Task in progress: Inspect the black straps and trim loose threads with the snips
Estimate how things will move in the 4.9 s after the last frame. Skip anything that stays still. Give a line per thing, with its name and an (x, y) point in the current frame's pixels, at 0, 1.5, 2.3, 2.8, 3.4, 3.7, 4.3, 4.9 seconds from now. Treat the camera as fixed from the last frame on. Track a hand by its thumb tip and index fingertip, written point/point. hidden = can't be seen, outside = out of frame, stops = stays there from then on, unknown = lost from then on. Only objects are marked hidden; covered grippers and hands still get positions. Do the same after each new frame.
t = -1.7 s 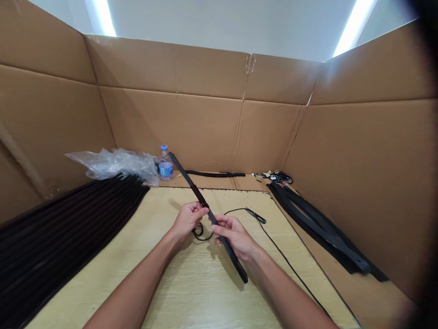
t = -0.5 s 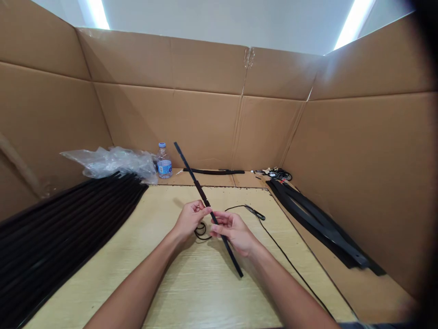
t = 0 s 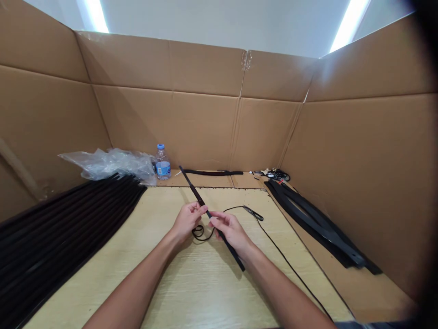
black strap with wrapped middle: (207, 211) (211, 209) (206, 208) (209, 208) (212, 208) (209, 205) (215, 208) (216, 207)
long thin black cord: (200, 234) (200, 238) (200, 235) (201, 236) (199, 236) (200, 237) (206, 240) (208, 240)
left hand: (208, 206)/(199, 214) (209, 209)/(199, 216) (208, 207)/(199, 214) (210, 212)/(203, 218) (210, 210)/(202, 218) (210, 209)/(204, 215) (215, 210)/(212, 219) (214, 207)/(212, 217)
right hand: (211, 218)/(208, 216) (210, 225)/(219, 219) (210, 223)/(211, 212) (213, 216)/(212, 222) (210, 222)/(220, 222) (213, 218)/(213, 213) (219, 207)/(217, 217) (220, 205)/(218, 220)

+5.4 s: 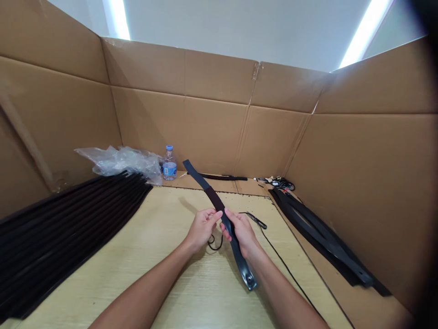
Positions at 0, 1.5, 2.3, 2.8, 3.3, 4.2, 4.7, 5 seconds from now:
black strap with wrapped middle: (222, 211) (221, 213) (216, 216) (212, 218) (210, 216) (215, 221) (217, 217) (215, 215)
long thin black cord: (214, 244) (211, 242) (205, 244) (201, 244) (202, 245) (202, 244) (206, 244) (206, 243)
left hand: (222, 211)/(221, 221) (220, 212)/(217, 222) (211, 211)/(203, 221) (211, 213)/(202, 222) (211, 215)/(202, 223) (214, 214)/(207, 228) (215, 214)/(209, 226) (214, 212)/(207, 223)
right hand: (226, 208)/(222, 224) (225, 211)/(222, 224) (219, 215)/(215, 215) (212, 222)/(214, 225) unknown

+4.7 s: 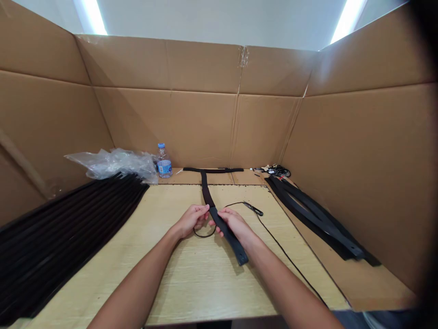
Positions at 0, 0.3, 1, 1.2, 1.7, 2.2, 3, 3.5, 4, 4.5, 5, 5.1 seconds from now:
black strap with wrapped middle: (212, 209) (210, 208) (211, 207) (207, 212) (201, 209) (195, 218) (215, 200) (216, 201) (216, 203) (214, 202) (210, 203) (210, 203)
long thin black cord: (203, 236) (203, 235) (203, 234) (202, 234) (202, 235) (221, 213) (204, 232) stops
left hand: (210, 207)/(205, 218) (209, 205)/(204, 216) (210, 207)/(209, 208) (209, 208)/(208, 205) (210, 206)/(209, 206) (214, 207)/(212, 206) (210, 205)/(209, 210) (215, 207)/(211, 211) (213, 204)/(209, 211) (215, 206)/(207, 209) (216, 208)/(211, 208) (214, 208)/(212, 208)
right hand: (216, 213)/(219, 214) (216, 214)/(213, 212) (209, 217)/(211, 220) (205, 226)/(206, 226) (203, 227)/(203, 228) (198, 236)/(202, 237) (218, 205)/(216, 213) (214, 218)/(223, 215) (219, 201)/(215, 214) (214, 214)/(212, 208) (216, 211)/(213, 216) (216, 211)/(214, 214)

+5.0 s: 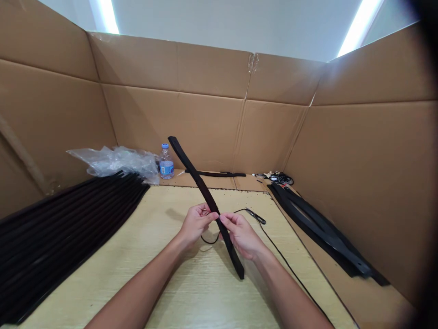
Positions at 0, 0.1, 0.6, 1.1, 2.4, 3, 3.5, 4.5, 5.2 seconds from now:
long thin black cord: (210, 242) (208, 240) (210, 243) (208, 241) (204, 228) (208, 236) (209, 240) (209, 241) (209, 248)
left hand: (220, 214)/(214, 214) (218, 214)/(216, 214) (219, 213)/(216, 220) (213, 206)/(206, 215) (210, 207)/(201, 214) (211, 208)/(201, 215) (212, 211)/(203, 216) (211, 212)/(201, 215) (212, 214)/(207, 219)
right hand: (220, 217)/(216, 222) (220, 217)/(217, 220) (222, 209)/(220, 221) (220, 213)/(221, 218) (216, 218)/(213, 213) (215, 216)/(216, 216) (216, 216)/(219, 216) (212, 226)/(212, 218) (212, 234)/(216, 224)

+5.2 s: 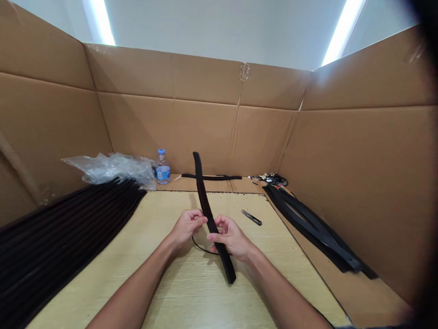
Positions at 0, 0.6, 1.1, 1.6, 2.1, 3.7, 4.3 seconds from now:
right hand: (209, 237)/(213, 227) (217, 212)/(214, 226) (213, 222)/(214, 219) (215, 218)/(214, 224) (218, 211)/(213, 221) (213, 220)/(214, 223) (217, 214)/(214, 220)

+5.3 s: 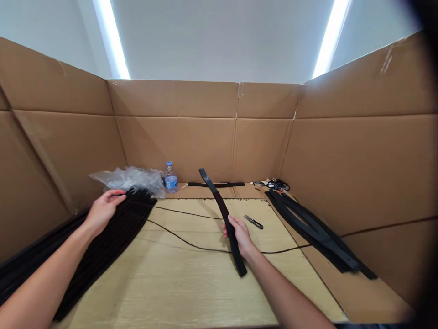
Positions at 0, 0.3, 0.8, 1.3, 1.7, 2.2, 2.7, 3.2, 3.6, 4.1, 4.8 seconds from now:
black strap with wrapped middle: (225, 214) (226, 219) (233, 219) stops
long thin black cord: (192, 244) (185, 248) (182, 232) (168, 246) (162, 227) (159, 229) (159, 228) (178, 229) (156, 229) (157, 232) (162, 226)
left hand: (130, 197)/(127, 195) (187, 238)/(187, 231) (156, 220)/(159, 223) (226, 251)/(226, 249) (147, 207)/(150, 207) (205, 243)/(204, 244) (223, 251)/(222, 249) (170, 217)/(171, 217) (203, 234)/(204, 237) (209, 238)/(203, 236) (155, 210)/(157, 210)
right hand: (228, 216)/(227, 222) (227, 218)/(225, 228) (234, 218)/(232, 227) (234, 220)/(232, 229) stops

